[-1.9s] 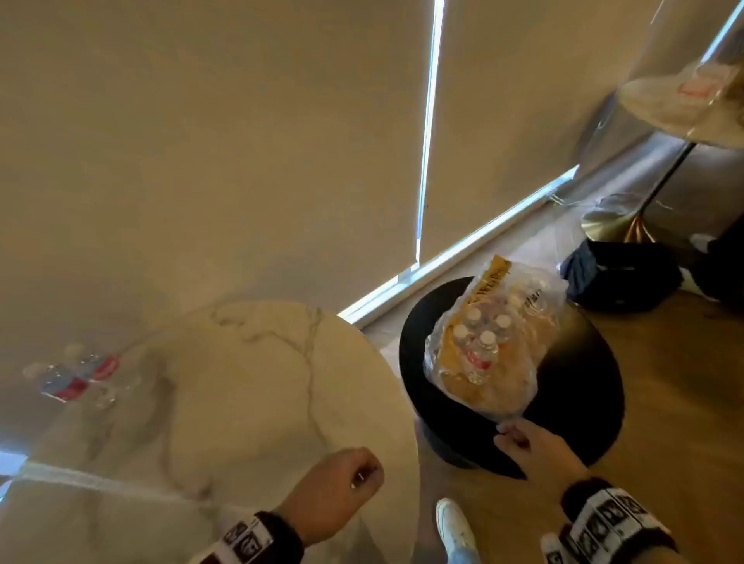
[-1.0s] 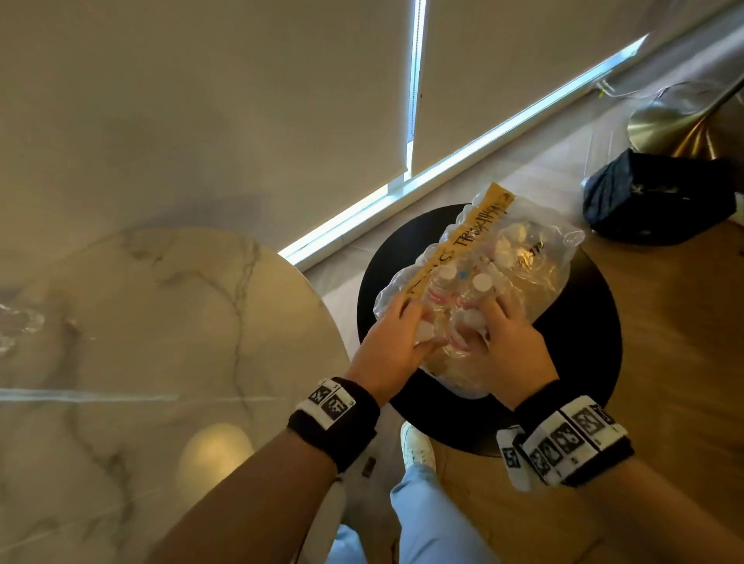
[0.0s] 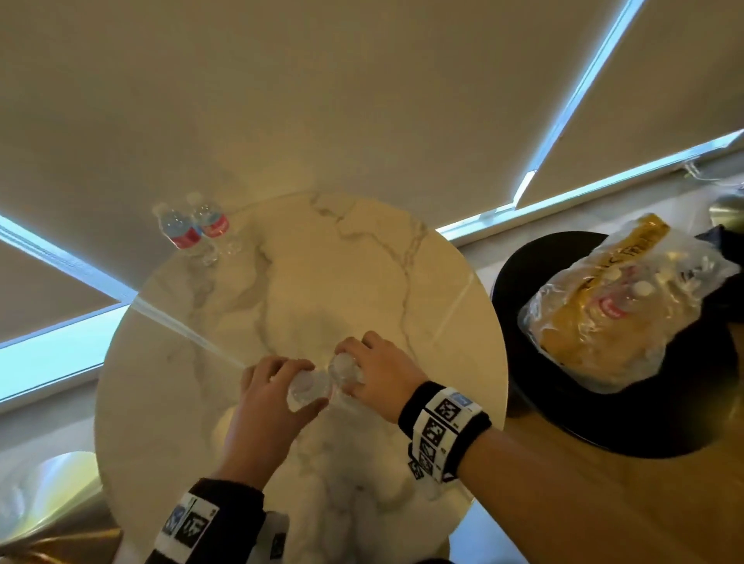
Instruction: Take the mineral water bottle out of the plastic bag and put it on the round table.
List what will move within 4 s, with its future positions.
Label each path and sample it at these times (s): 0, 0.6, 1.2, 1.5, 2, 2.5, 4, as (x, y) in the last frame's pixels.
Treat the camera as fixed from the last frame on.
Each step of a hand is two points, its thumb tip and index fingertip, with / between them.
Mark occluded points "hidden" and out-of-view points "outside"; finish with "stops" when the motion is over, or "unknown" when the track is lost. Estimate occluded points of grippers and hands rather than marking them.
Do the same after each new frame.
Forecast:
small water bottle: (609, 284) (609, 284) (612, 292) (625, 299) (394, 428) (366, 423) (366, 423)
small water bottle: (622, 302) (622, 302) (625, 308) (652, 317) (428, 407) (399, 402) (399, 402)
left hand: (327, 407)/(314, 373) (624, 334)/(617, 337) (626, 291)/(619, 286) (646, 308)/(631, 281) (420, 440)/(392, 400) (378, 472)/(351, 461) (638, 323)/(623, 303)
right hand: (341, 386)/(337, 353) (611, 332)/(615, 332) (622, 307)/(638, 294) (650, 322)/(662, 292) (429, 423)/(422, 382) (424, 407)/(434, 354) (641, 316)/(651, 309)

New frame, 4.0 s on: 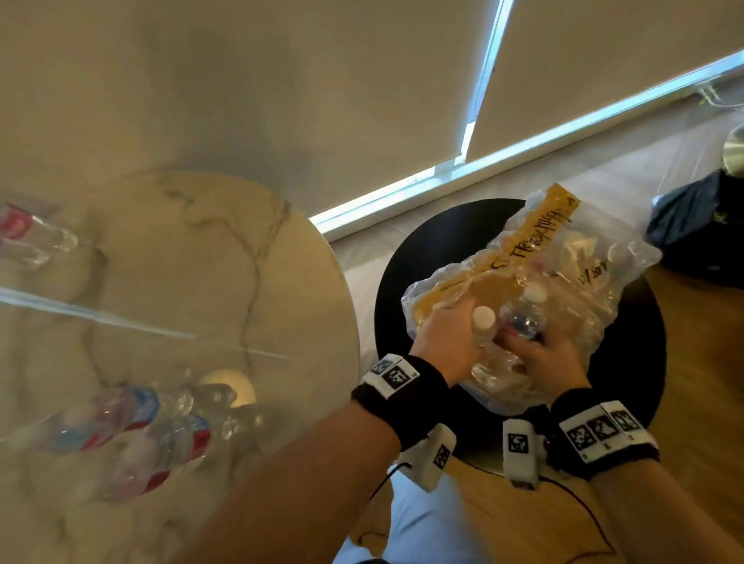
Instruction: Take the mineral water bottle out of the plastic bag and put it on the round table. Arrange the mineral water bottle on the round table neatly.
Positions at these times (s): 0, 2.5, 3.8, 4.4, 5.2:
clear and yellow plastic bag: (529, 291) (513, 302) (546, 321) (546, 321) hidden
small water bottle: (76, 430) (76, 430) (76, 430) (76, 430) (58, 434)
small water bottle: (134, 410) (134, 410) (134, 410) (134, 410) (118, 407)
small water bottle: (485, 331) (230, 357) stops
small water bottle: (523, 319) (278, 352) stops
small water bottle: hidden hidden (324, 404) (228, 456) (203, 448)
small water bottle: hidden hidden (460, 406) (280, 415) (231, 418)
left hand: (492, 338)/(482, 311) (514, 301)/(509, 303) (370, 428)/(322, 367) (263, 453)/(225, 423) (24, 458)/(7, 422)
right hand: (494, 331)/(507, 322) (501, 317)/(500, 316) (450, 460)/(431, 375) (268, 455)/(272, 388) (10, 466)/(36, 419)

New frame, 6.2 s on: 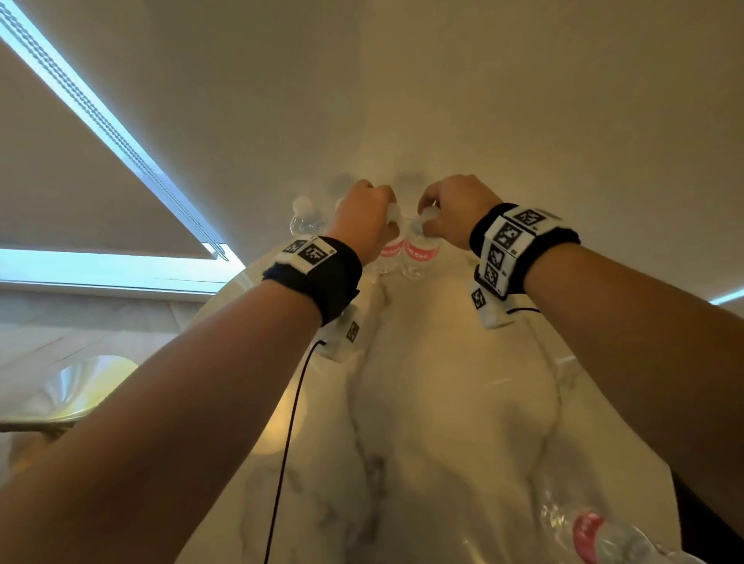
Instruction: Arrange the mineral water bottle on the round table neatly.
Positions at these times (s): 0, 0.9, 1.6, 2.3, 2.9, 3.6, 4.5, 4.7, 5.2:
small water bottle: outside outside (400, 522) (310, 274) (306, 263) stops
small water bottle: outside outside (497, 541) (342, 273) (347, 266) stops
small water bottle: outside outside outside outside outside outside (384, 353) (392, 294) (388, 272)
small water bottle: outside outside outside outside outside outside (453, 353) (434, 293) (420, 273)
left hand: (393, 227)/(391, 207) (478, 551)/(469, 509) (421, 550)/(406, 508) (311, 249)/(305, 237) (333, 322)/(326, 284) outside (406, 363)/(390, 337) (402, 283)/(390, 266) (402, 254)/(383, 235)
right hand: (424, 226)/(423, 212) outside/(494, 552) outside/(514, 528) (345, 248)/(344, 250) (372, 339)/(389, 310) outside (459, 372)/(473, 346) (436, 292)/(440, 272) (419, 261)/(417, 241)

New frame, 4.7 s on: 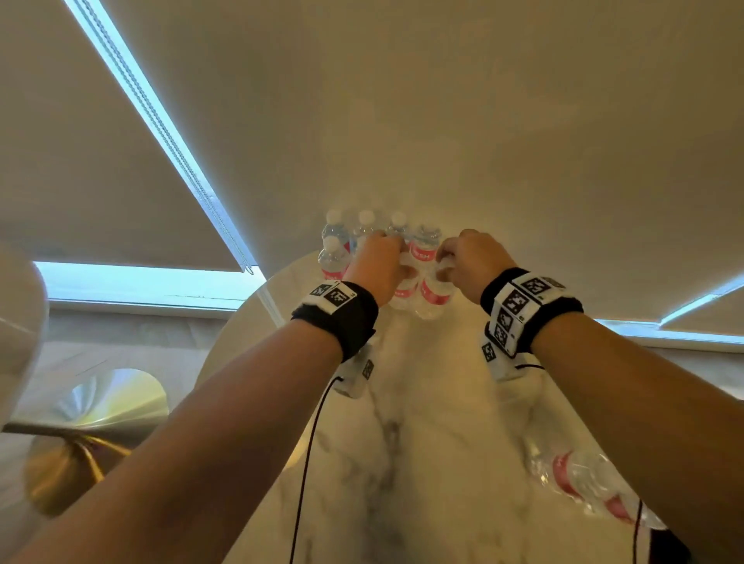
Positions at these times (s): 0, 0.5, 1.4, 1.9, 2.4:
small water bottle: (575, 474) (575, 474) (581, 473) (516, 399) (458, 276)
small water bottle: (623, 505) (623, 505) (636, 496) (576, 410) (482, 256)
small water bottle: (403, 285) (399, 271) (392, 266) stops
small water bottle: (436, 287) (424, 276) (412, 262) stops
left hand: (413, 269)/(404, 258) (411, 252)/(396, 239) (629, 515)/(621, 454) (548, 401)/(547, 377) (474, 267)/(476, 250)
right hand: (439, 275)/(441, 262) (425, 258)/(422, 243) (657, 517)/(655, 477) (610, 411)/(598, 391) (486, 244)/(483, 235)

